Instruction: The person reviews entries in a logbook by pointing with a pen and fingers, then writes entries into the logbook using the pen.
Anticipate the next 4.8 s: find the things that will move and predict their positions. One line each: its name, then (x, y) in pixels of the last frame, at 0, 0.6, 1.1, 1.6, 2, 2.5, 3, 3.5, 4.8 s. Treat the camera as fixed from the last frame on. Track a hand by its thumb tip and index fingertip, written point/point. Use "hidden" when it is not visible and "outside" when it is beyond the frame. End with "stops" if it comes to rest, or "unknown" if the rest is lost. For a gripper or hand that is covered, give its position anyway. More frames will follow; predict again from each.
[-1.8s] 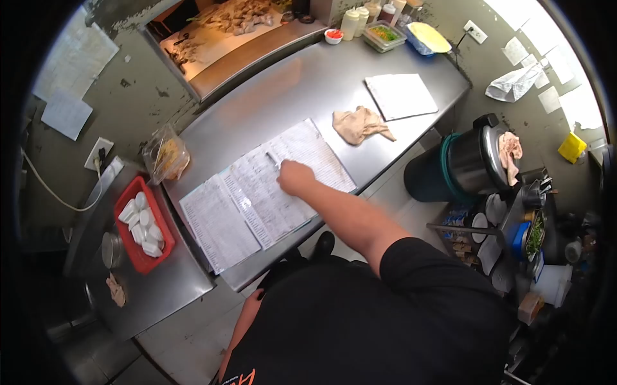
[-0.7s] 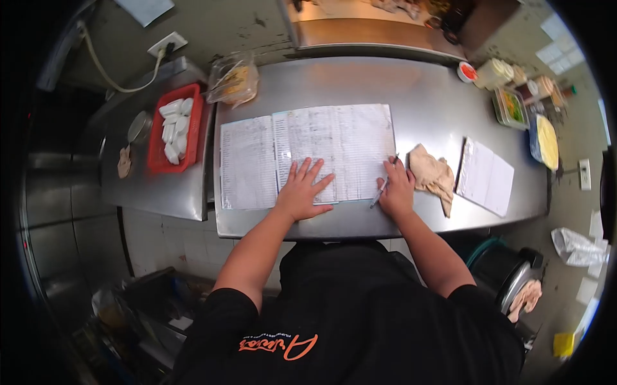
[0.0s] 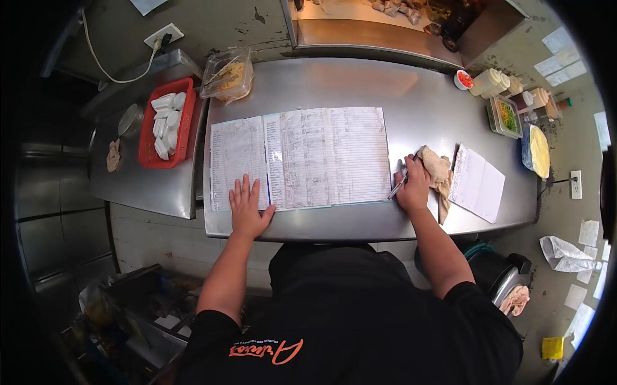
pen with black ends: (403, 179) (400, 178) (400, 181) (403, 178) (403, 177) (402, 178) (372, 156) (312, 159) (334, 185)
left hand: (274, 207)/(256, 179) (277, 209)/(260, 176) (301, 183)/(294, 154) (299, 181)/(292, 154) (299, 181)/(289, 152) (299, 181)/(288, 155) (298, 184)/(287, 155) (297, 181)/(288, 154) (263, 271)/(264, 266)
right hand: (399, 175)/(407, 157) (399, 173)/(405, 157) (399, 174)/(406, 158) (399, 175)/(406, 158) (400, 174)/(405, 158) (399, 174)/(406, 158) (369, 149)/(366, 144) (304, 163)/(304, 154) (331, 195)/(333, 188)

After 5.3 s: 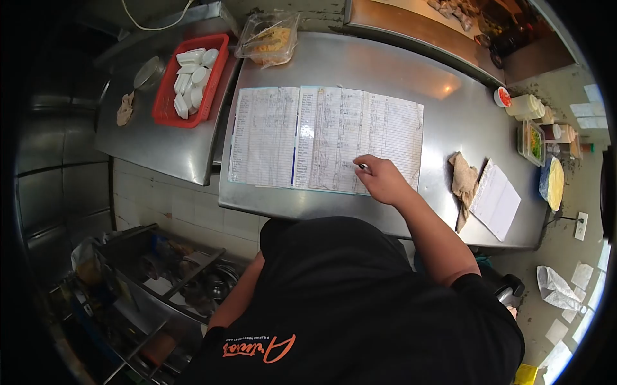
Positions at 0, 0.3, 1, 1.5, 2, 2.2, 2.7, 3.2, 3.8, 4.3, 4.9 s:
pen with black ends: (365, 168) (339, 152) (340, 154) (340, 153) (338, 154) (333, 154) (376, 163) (331, 140) (326, 144) (356, 146) (374, 150)
left hand: (273, 243)/(273, 241) (265, 258)/(264, 256) (270, 246)/(268, 246) (293, 230)/(293, 224) (268, 256)/(268, 251) (269, 206)/(268, 200) (319, 174)/(321, 147) stops
right hand: (358, 172)/(357, 162) (339, 150)/(334, 133) (343, 159)/(339, 135) (343, 158)/(340, 135) (340, 158)/(338, 135) (340, 158)/(336, 138) (374, 142)/(360, 142) (322, 149)/(325, 128) (319, 153)/(319, 131) (347, 154)/(353, 132) (365, 157)/(373, 136)

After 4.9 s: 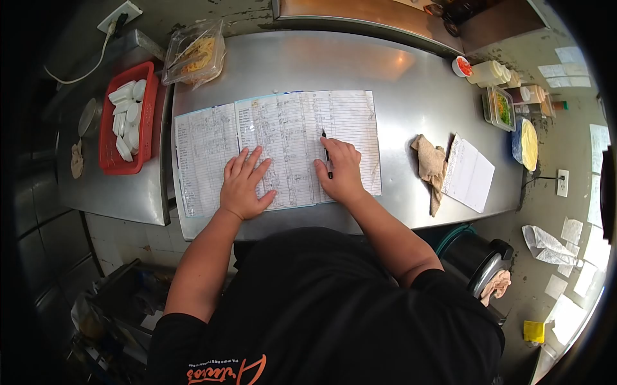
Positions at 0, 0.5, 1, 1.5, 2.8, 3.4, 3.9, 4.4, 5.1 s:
pen with black ends: (327, 154) (360, 147) (363, 125) stops
right hand: (318, 163)/(323, 139) (343, 138)/(348, 137) (340, 118)/(346, 123) (341, 117)/(347, 126) (341, 112)/(342, 119) (339, 116)/(345, 123) stops

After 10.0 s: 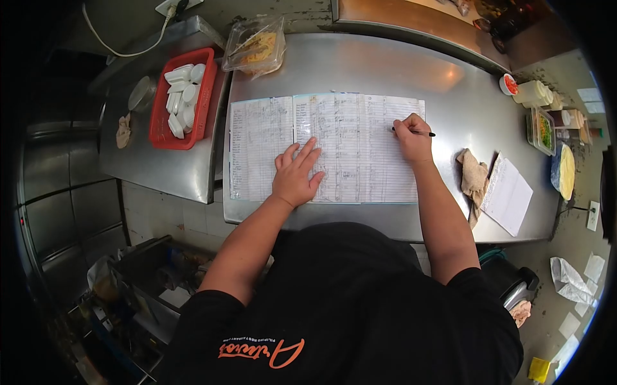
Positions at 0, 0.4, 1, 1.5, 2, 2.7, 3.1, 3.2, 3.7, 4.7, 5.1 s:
pen with black ends: (414, 132) (412, 130) (330, 157) (334, 158) (335, 159) (324, 160) (337, 158) (344, 159) (362, 158) (373, 158) (417, 135)
right hand: (394, 122)/(400, 131) (391, 121)/(396, 129) (326, 167)/(323, 144) (330, 167)/(329, 143) (332, 168)/(330, 143) (323, 169)/(318, 143) (334, 168)/(333, 142) (340, 168)/(340, 142) (356, 167)/(360, 141) (367, 162)/(374, 141) (396, 123)/(400, 130)

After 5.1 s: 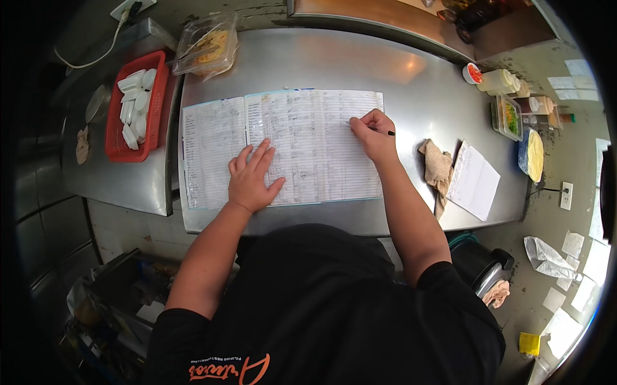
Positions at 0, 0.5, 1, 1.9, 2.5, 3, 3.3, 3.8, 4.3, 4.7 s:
pen with black ends: (376, 129) (369, 130) (368, 130) (367, 130) (367, 130) (366, 133) (370, 131) (373, 125) (296, 166) (284, 161)
right hand: (353, 118)/(358, 125) (349, 120)/(356, 130) (348, 121)/(358, 130) (348, 122)/(357, 131) (347, 122)/(355, 130) (346, 124)/(355, 132) (349, 123)/(356, 131) (351, 115)/(355, 124) (285, 174)/(285, 155) (276, 167)/(276, 151)

